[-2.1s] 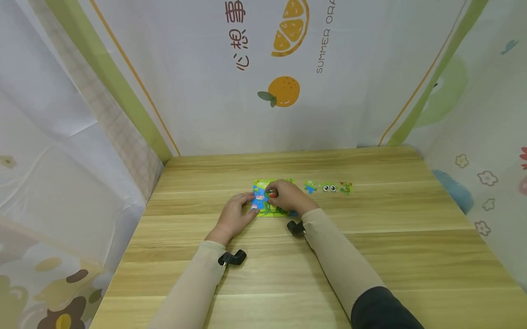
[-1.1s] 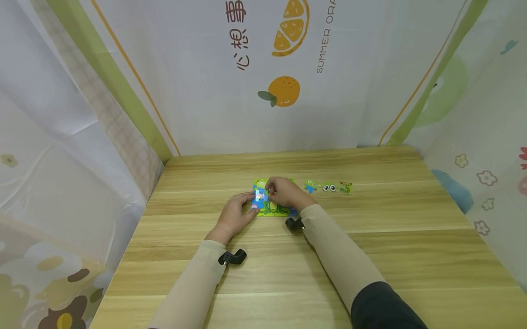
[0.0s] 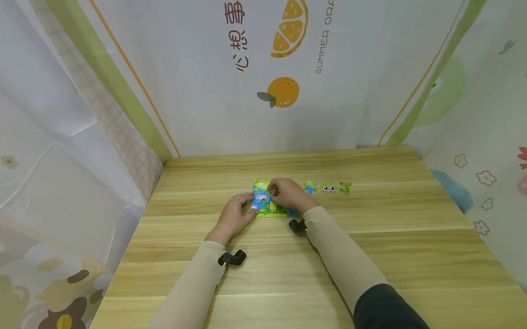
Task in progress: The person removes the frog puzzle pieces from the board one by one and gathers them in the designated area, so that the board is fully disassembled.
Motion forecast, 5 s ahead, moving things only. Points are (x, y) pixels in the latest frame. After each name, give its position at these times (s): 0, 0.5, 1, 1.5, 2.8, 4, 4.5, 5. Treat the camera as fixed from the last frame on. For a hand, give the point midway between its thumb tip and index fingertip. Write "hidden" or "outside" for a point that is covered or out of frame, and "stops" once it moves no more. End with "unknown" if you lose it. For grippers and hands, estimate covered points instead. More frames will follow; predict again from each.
blue puzzle piece with pink lotus: (263, 196) (273, 195) (284, 196) (297, 198) (310, 201) (310, 200) (308, 201) hidden
right hand: (265, 195) (274, 195) (288, 195) (300, 197) (313, 199) (311, 196) (296, 192) (279, 195)

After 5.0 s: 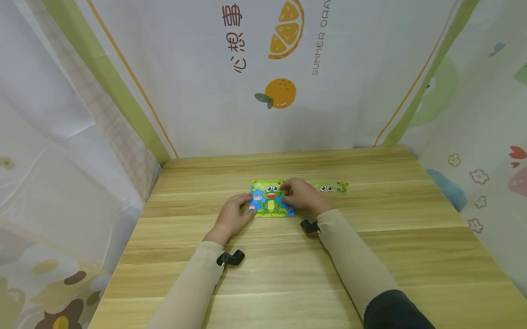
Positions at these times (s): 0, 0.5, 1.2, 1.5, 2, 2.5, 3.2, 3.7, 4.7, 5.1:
frog mouth puzzle piece: (272, 197) (271, 197) (271, 197) (271, 197) (272, 196) (271, 196) (272, 196) (272, 195) (290, 197) (302, 198)
right hand: (277, 195) (270, 198) (271, 198) (271, 199) (271, 198) (272, 195) (272, 194) (272, 194) (291, 195) (303, 195)

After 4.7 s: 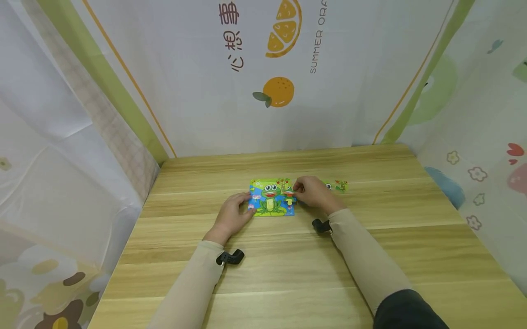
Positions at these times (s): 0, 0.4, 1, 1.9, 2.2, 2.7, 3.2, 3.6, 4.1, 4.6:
frog mouth puzzle piece: (289, 196) (301, 196) (319, 196) (325, 198) stops
right hand: (290, 194) (302, 194) (321, 194) (326, 197) (327, 197) (327, 197) (326, 195) (320, 193) (302, 192) (285, 193)

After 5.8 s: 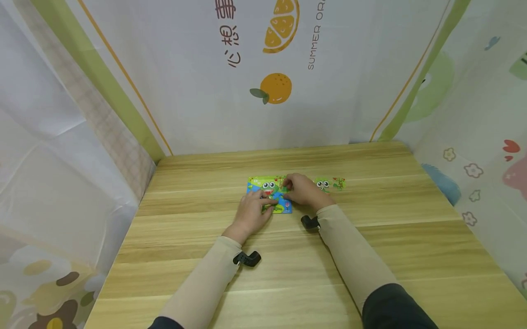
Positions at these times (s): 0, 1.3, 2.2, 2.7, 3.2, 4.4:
blue and green edge puzzle piece: (282, 194) (281, 193) (303, 193) (324, 193) (339, 196) (340, 198)
right hand: (279, 192) (282, 187) (305, 188) (326, 187) (341, 190) (343, 192)

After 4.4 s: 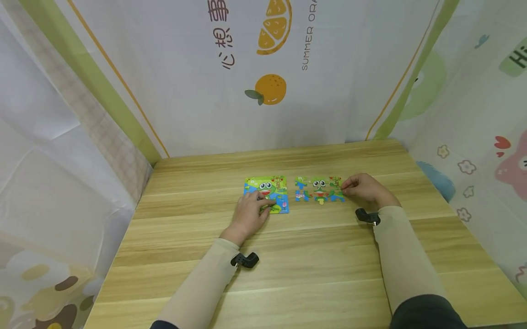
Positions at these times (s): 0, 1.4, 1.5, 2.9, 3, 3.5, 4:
left hand: (269, 206) (249, 201) stops
right hand: (339, 191) (317, 187) (308, 187) (252, 205) stops

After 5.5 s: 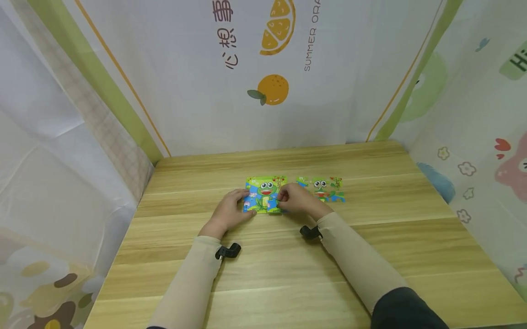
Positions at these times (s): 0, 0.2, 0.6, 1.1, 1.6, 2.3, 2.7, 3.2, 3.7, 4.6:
corner puzzle piece with lotus and lily pad: (273, 207) (280, 208) (292, 210) (301, 212) (302, 212) (302, 211) (303, 211) (302, 214) (302, 214) hidden
right hand: (275, 204) (281, 205) (294, 206) (303, 210) (304, 211) (305, 211) (305, 210) (296, 205) (277, 204) (267, 205)

